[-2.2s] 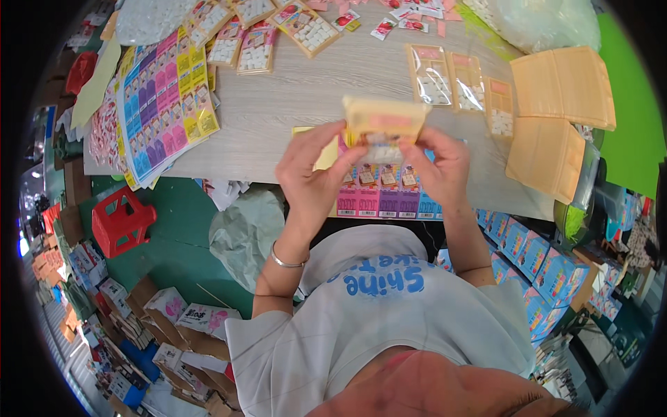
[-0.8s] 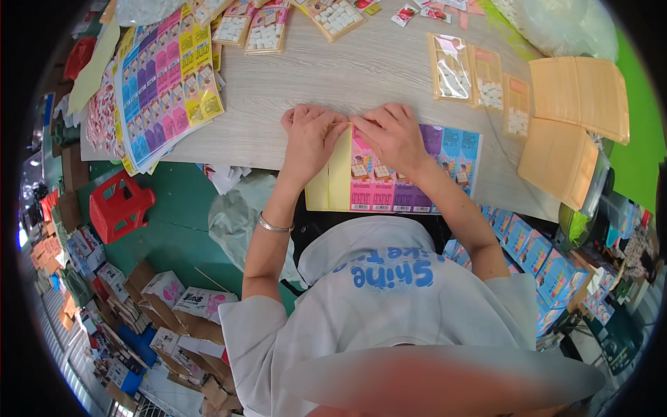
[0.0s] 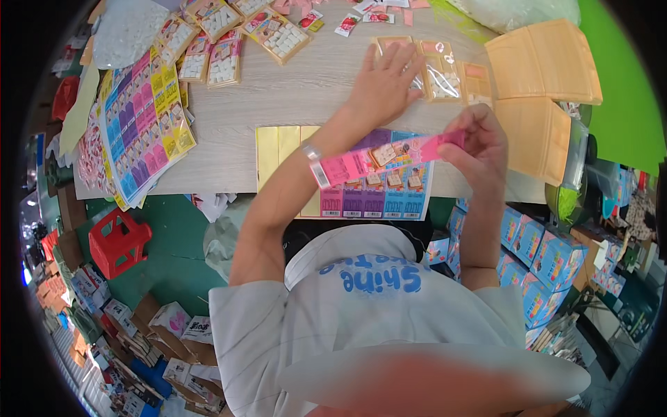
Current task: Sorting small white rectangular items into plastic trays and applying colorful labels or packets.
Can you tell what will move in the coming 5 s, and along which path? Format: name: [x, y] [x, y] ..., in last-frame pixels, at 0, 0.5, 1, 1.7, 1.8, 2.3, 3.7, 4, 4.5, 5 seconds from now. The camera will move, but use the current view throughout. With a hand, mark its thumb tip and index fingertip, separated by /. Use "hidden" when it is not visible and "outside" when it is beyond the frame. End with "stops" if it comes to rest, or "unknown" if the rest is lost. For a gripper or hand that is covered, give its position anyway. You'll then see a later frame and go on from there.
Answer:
sheet of colorful labels with yellow backing: [346, 175] [346, 175] [346, 175] [346, 175] [346, 175] [346, 175] [344, 178] [344, 179] [333, 173] [333, 173]
pink label strip: [388, 156] [342, 72] [340, 72] [354, 98] [360, 112] [365, 116] hidden hidden hidden hidden
lidded tray of white pieces: [399, 67] [345, 87] [346, 88] [364, 112] [368, 124] [378, 117] hidden hidden hidden hidden
pink label strip: [331, 191] [331, 191] [331, 191] [331, 191] [331, 191] [331, 191] [331, 176] [330, 178] [459, 279] [424, 100]
lidded tray of white pieces: [440, 71] [440, 71] [440, 71] [440, 71] [440, 71] [440, 71] [440, 71] [440, 71] [440, 71] [385, 77]
left hand: [402, 88]/[405, 61] [340, 90]/[328, 80] [333, 84]/[321, 87] [343, 109]/[346, 97] [347, 116]/[350, 101] [329, 135]/[300, 127] [316, 147]/[306, 132] [313, 135]/[308, 134] [329, 108]/[328, 99] [401, 110]/[401, 66]
right hand: [444, 145]/[459, 126] [378, 73]/[386, 52] [364, 72]/[383, 51] [380, 94]/[372, 78] [382, 102]/[375, 87] [393, 129]/[388, 117] [343, 146]/[340, 125] [333, 146]/[325, 134] [491, 264]/[496, 254] [462, 105]/[468, 101]

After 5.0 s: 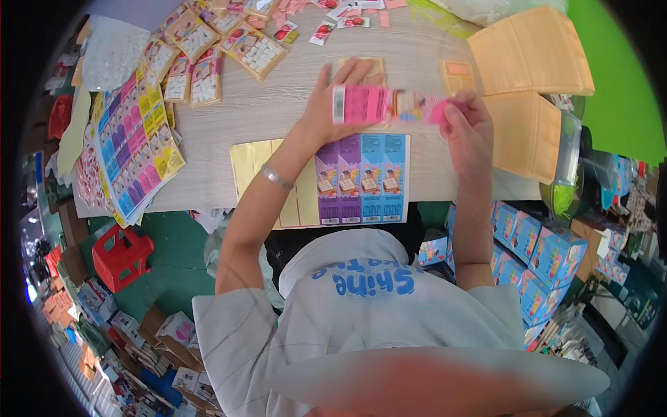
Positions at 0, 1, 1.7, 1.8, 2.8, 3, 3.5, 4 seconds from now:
pink label strip: [396, 106] [351, 91] [350, 112] [348, 111] [346, 187] hidden hidden hidden
lidded tray of white pieces: [363, 83] [349, 101] [360, 122] [359, 121] [345, 189] [340, 192] hidden hidden
left hand: [381, 116]/[379, 71] [335, 92]/[317, 98] [335, 112]/[336, 100] [335, 114]/[333, 102] [331, 192]/[340, 191] [339, 194]/[340, 181] [198, 13]/[202, 11] [310, 153]/[301, 144]
right hand: [440, 106]/[447, 102] [369, 93]/[383, 88] [374, 92]/[364, 85] [381, 106]/[368, 94] [358, 189]/[355, 181] [349, 193]/[349, 183] [384, 152]/[385, 122] [360, 148]/[361, 136]

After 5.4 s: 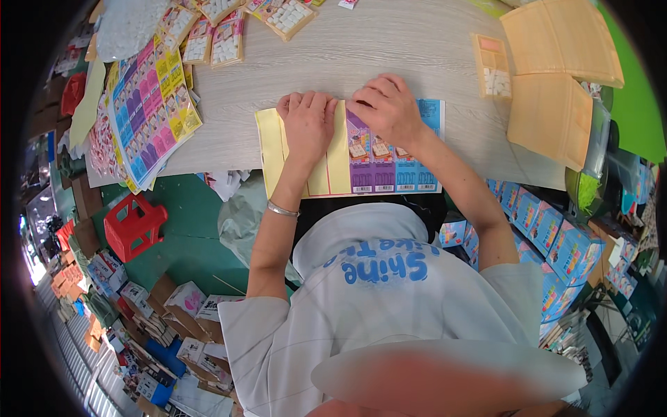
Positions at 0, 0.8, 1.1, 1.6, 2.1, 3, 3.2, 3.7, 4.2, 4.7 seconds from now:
purple label strip: [359, 148] [438, 204] [463, 131] [357, 42] [364, 45] [362, 45] [359, 66] [362, 91] [370, 149] [373, 172]
lidded tray of white pieces: [493, 67] [482, 61] [404, 50] [360, 58] [362, 60] [365, 56] [370, 73] [381, 92] [381, 168] [374, 178]
left hand: [335, 101]/[328, 102] [506, 85]/[506, 56] [428, 78]/[429, 38] [345, 51]/[341, 58] [346, 52]/[332, 64] [351, 54]/[343, 51] [347, 76]/[347, 66] [361, 101]/[347, 76] [362, 165]/[355, 150] [363, 183]/[370, 174]
right hand: [361, 111]/[351, 103] [473, 191]/[504, 169] [496, 133]/[516, 120] [391, 44]/[404, 33] [388, 47]/[402, 39] [390, 47]/[406, 40] [402, 57]/[400, 46] [412, 105]/[405, 88] [399, 159]/[400, 147] [386, 187]/[386, 174]

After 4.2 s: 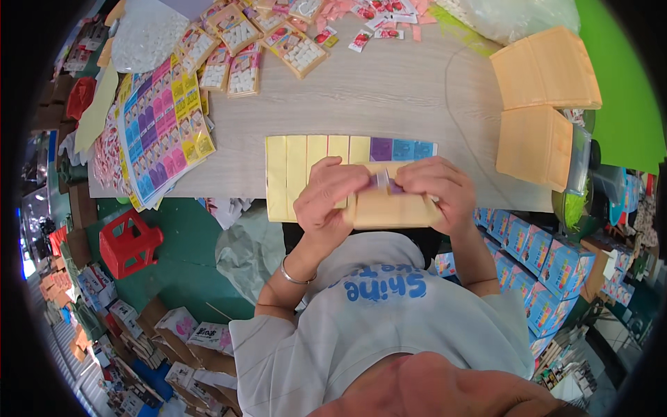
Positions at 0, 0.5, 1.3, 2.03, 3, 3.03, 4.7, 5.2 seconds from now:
purple label strip: [384, 181] [384, 203] hidden hidden hidden hidden hidden hidden
lidded tray of white pieces: [390, 198] [385, 209] hidden hidden outside stops
beige compartment tray: hidden hidden hidden hidden hidden hidden [506, 103] [353, 93]
left hand: [372, 196]/[367, 182] [371, 212]/[378, 204] [287, 48]/[323, 61] [301, 400]/[388, 391] [382, 174]/[364, 134] [381, 174]/[364, 134] [380, 177]/[361, 140] [367, 110]/[357, 78]
right hand: [404, 191]/[406, 180] [392, 215]/[393, 204] [424, 169]/[435, 134] [574, 168]/[574, 166] [577, 164]/[574, 165] [578, 166]/[576, 166] [489, 125]/[491, 123] [525, 133]/[532, 130]

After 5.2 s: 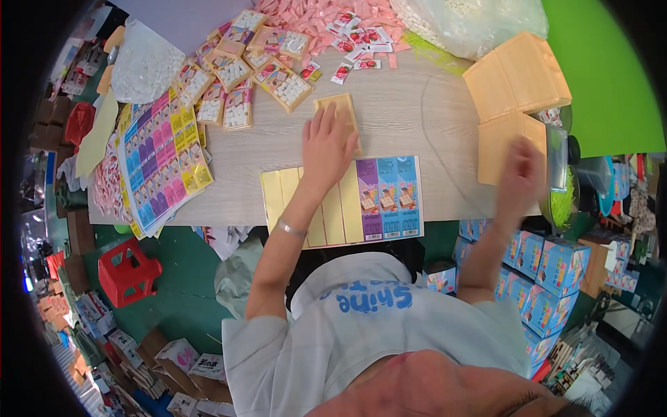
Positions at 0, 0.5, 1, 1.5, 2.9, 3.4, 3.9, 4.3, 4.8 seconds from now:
beige compartment tray: [338, 123] [325, 128] [320, 129] [315, 129] [310, 133] stops
beige compartment tray: hidden hidden [358, 115] [358, 120] [347, 118] [344, 116] stops
beige compartment tray: hidden hidden hidden hidden [390, 122] [385, 120] [380, 118] [374, 119] [374, 118]
beige compartment tray: hidden hidden hidden hidden hidden [550, 145] [418, 119] stops
left hand: [354, 138]/[343, 109] [347, 133]/[335, 104] [334, 133]/[326, 105] [349, 132]/[342, 103] [386, 139]/[382, 110] unknown
right hand: [499, 142]/[506, 139] [539, 162]/[541, 169] [356, 130]/[362, 136] [526, 152]/[534, 148] [528, 166]/[534, 168] [527, 172]/[529, 173] [452, 140]/[456, 131] [527, 162]/[530, 165] [451, 132]/[453, 137]

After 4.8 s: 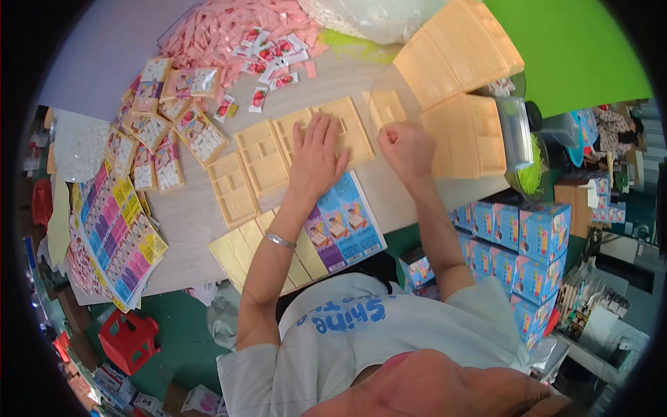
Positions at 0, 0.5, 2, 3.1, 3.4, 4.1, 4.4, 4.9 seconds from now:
beige compartment tray: [345, 132] [330, 135] stops
beige compartment tray: [388, 115] [373, 121] [380, 125] [369, 125] [370, 124] [373, 125] [373, 125] [378, 122]
handful of small white pieces: hidden hidden [410, 108] [394, 130] [411, 120] [418, 130] [410, 151] [397, 146]
left hand: [348, 150]/[335, 118] [380, 146]/[371, 116] [381, 154]/[375, 118] [379, 166]/[374, 123] [390, 174]/[384, 127] [370, 176]/[363, 172] [369, 157]/[366, 153] [376, 164]/[374, 160]
right hand: [388, 133]/[391, 137] [356, 8]/[362, 9] [408, 87]/[405, 86] [402, 104]/[401, 107] [419, 99]/[412, 103] [427, 112]/[416, 114] [404, 137]/[399, 134] [392, 144]/[392, 139]

